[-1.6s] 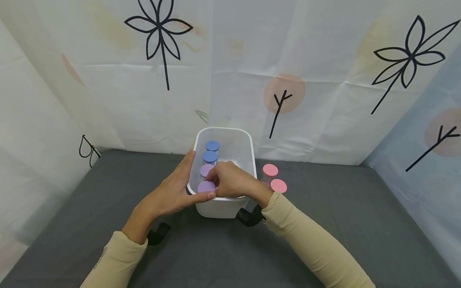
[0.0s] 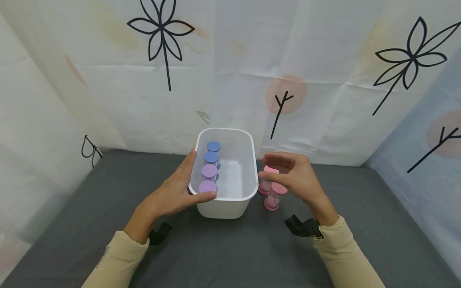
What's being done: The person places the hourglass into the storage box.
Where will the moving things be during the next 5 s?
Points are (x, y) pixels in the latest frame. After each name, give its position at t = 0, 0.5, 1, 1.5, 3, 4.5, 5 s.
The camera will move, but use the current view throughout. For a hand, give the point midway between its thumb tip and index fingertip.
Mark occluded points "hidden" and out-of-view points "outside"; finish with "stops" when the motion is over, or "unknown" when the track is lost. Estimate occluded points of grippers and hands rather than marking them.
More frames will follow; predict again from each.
pink hourglass: (275, 197) (275, 197) (275, 197) (275, 195) (287, 185) (255, 162) (230, 174)
right hand: (262, 167) (281, 168) (282, 175) (280, 187) (289, 180) (253, 154) (224, 170)

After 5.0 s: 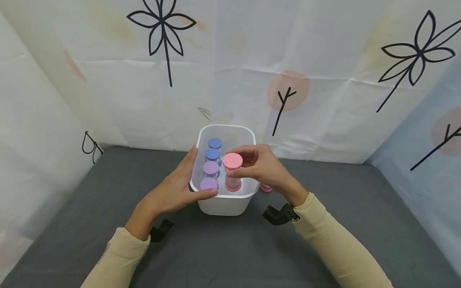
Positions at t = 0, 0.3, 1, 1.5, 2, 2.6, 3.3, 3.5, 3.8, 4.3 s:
pink hourglass: (233, 172) (231, 180) (228, 187) stops
right hand: (226, 167) (223, 179) (223, 189) (224, 191) (224, 191) (223, 181) (246, 171) (251, 169) (267, 162) (274, 160)

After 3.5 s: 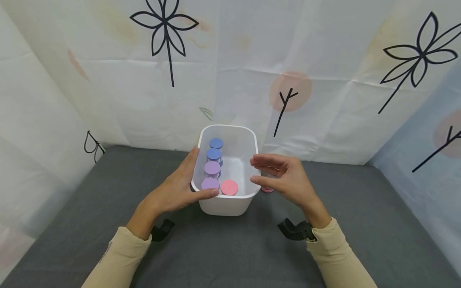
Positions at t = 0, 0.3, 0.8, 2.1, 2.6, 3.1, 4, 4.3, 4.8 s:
pink hourglass: (269, 181) (269, 181) (269, 181) (278, 168) (289, 155) (265, 154) (236, 167) (236, 168) (232, 171)
right hand: (253, 170) (268, 162) (275, 161) (278, 163) (291, 148) (266, 150) (228, 164) stops

